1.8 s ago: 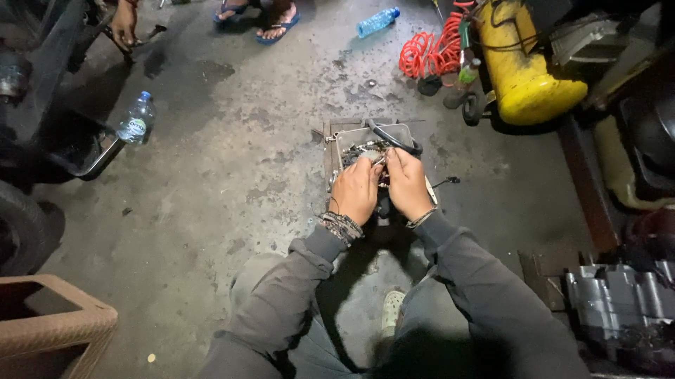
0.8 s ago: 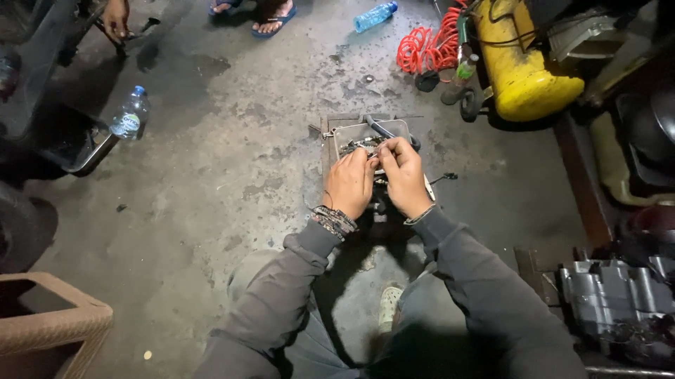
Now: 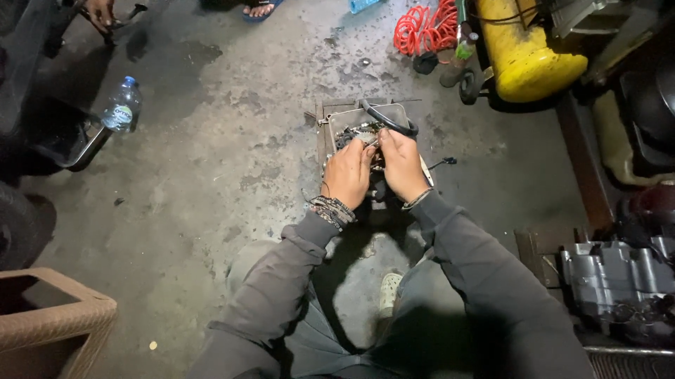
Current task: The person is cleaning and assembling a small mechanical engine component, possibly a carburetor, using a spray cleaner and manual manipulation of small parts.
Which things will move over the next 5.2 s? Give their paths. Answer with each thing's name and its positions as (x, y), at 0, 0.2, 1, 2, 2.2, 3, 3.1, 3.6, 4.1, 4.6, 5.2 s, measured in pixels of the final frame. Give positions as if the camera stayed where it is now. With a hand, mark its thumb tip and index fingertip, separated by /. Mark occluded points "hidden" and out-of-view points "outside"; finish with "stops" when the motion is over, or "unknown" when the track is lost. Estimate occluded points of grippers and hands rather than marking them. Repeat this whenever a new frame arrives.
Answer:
right hand: (386, 136)/(375, 146) (378, 137)/(376, 138) (388, 133)/(377, 142) (383, 137)/(377, 146) (388, 131)/(376, 142) (380, 138)/(381, 134) (390, 135)/(380, 142) (379, 138)/(382, 134) (378, 137)/(380, 131) (384, 137)/(376, 140) (385, 135)/(378, 137)

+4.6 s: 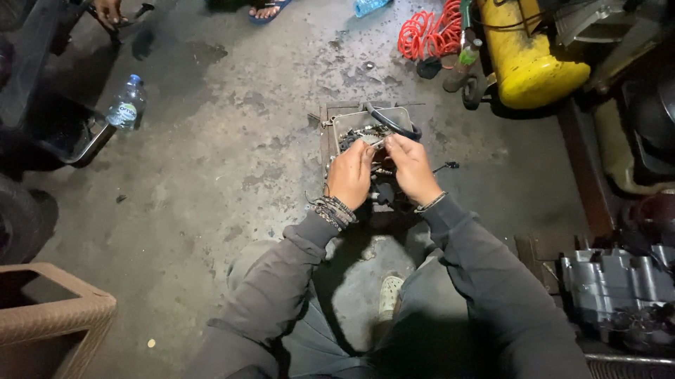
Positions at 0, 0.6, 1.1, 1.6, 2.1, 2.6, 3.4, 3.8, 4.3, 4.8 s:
left hand: (367, 150)/(372, 152) (373, 153)/(375, 162) stops
right hand: (388, 141)/(379, 144) (389, 139)/(382, 140) (399, 130)/(386, 131) (401, 134)/(390, 141) (384, 142)/(384, 133) (386, 139)/(384, 133) (390, 139)/(380, 137) (390, 138)/(384, 130) (382, 145)/(381, 137) (392, 133)/(374, 138)

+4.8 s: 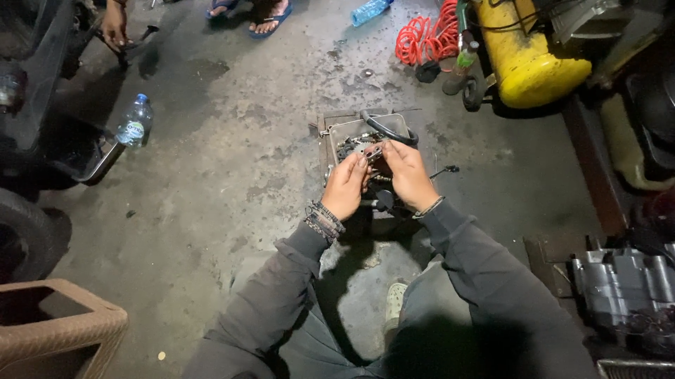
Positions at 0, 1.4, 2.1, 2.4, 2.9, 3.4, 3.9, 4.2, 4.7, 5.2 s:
left hand: (361, 157)/(369, 170) (362, 158)/(370, 171) (360, 156)/(369, 170) (361, 155)/(369, 169) (360, 154)/(368, 168) (360, 155)/(368, 168) (365, 168)/(362, 180) (366, 171)/(362, 181) (361, 162)/(359, 177) (360, 161)/(359, 174)
right hand: (385, 140)/(368, 145) (389, 142)/(383, 144) (377, 149)/(377, 146) (376, 148)/(381, 143) (386, 145)/(378, 151) (381, 143)/(380, 140) (374, 173)/(380, 141) (374, 178)/(377, 146) (376, 170)/(380, 136) (382, 161)/(383, 127)

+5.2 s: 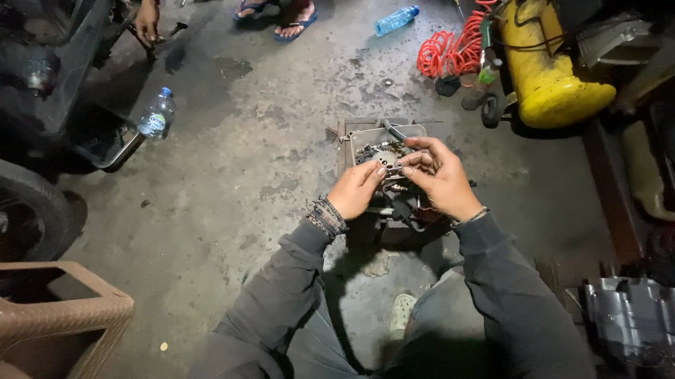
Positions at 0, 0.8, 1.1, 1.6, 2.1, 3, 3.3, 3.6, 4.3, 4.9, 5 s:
left hand: (382, 169)/(379, 182) (381, 168)/(380, 181) (381, 169)/(379, 182) (378, 167)/(378, 181) (379, 168)/(380, 180) (387, 180)/(382, 189) (386, 180)/(381, 189) (387, 180)/(384, 190) (387, 163)/(395, 177) stops
right hand: (405, 171)/(408, 137) (399, 176)/(404, 144) (401, 173)/(404, 143) (415, 162)/(413, 134) (409, 166)/(410, 135) (415, 172)/(437, 126) (413, 172)/(435, 123) (413, 174)/(434, 124) (407, 152)/(403, 148) (399, 173)/(393, 154) (402, 165)/(393, 145)

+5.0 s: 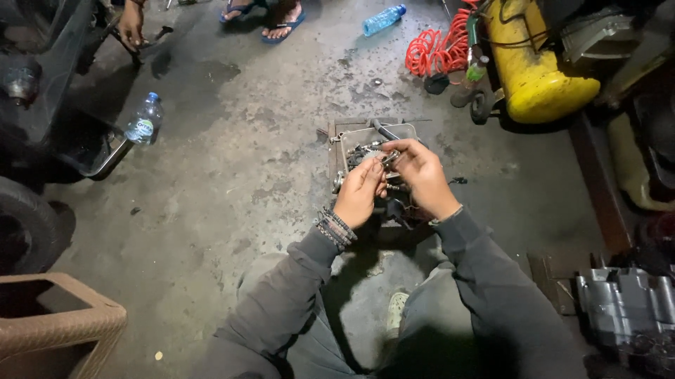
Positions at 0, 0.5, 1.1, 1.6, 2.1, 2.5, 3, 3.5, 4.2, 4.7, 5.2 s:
blue-capped plastic bottle of dark liquid: hidden hidden hidden hidden (459, 267) (461, 266) (470, 259) (518, 205) (432, 170) (435, 174) (443, 179)
left hand: (378, 163)/(386, 178) (381, 163)/(390, 176) (380, 164)/(389, 178) (383, 166)/(390, 177) (381, 180)/(392, 173) (396, 167)/(395, 173) (385, 165)/(394, 159) (377, 164)/(380, 161) (382, 170)/(368, 173) (383, 168)/(385, 162) (386, 170)/(388, 161)
right hand: (394, 164)/(384, 143) (391, 160)/(397, 129) (403, 150)/(397, 136) (442, 140)/(431, 131) (517, 273)/(530, 261) (467, 280)/(487, 259) (458, 258)/(483, 254) (514, 202)/(541, 193) (414, 177)/(419, 142) (412, 188)/(419, 156) (415, 190)/(423, 161)

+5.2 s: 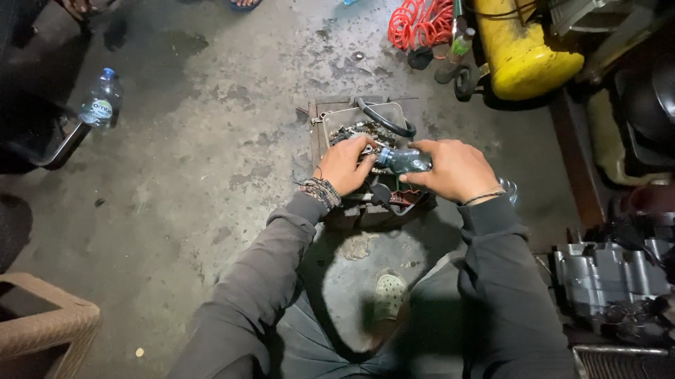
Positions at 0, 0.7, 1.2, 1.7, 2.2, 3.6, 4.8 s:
blue-capped plastic bottle of dark liquid: (435, 166) (435, 168) (435, 167) (435, 167) (435, 166) (435, 169) (445, 237)
right hand: (405, 178)/(412, 146) (404, 177)/(412, 146) (404, 177)/(414, 148) (403, 178)/(415, 148) (406, 178)/(415, 146) (406, 179)/(414, 148) (438, 237)/(456, 218)

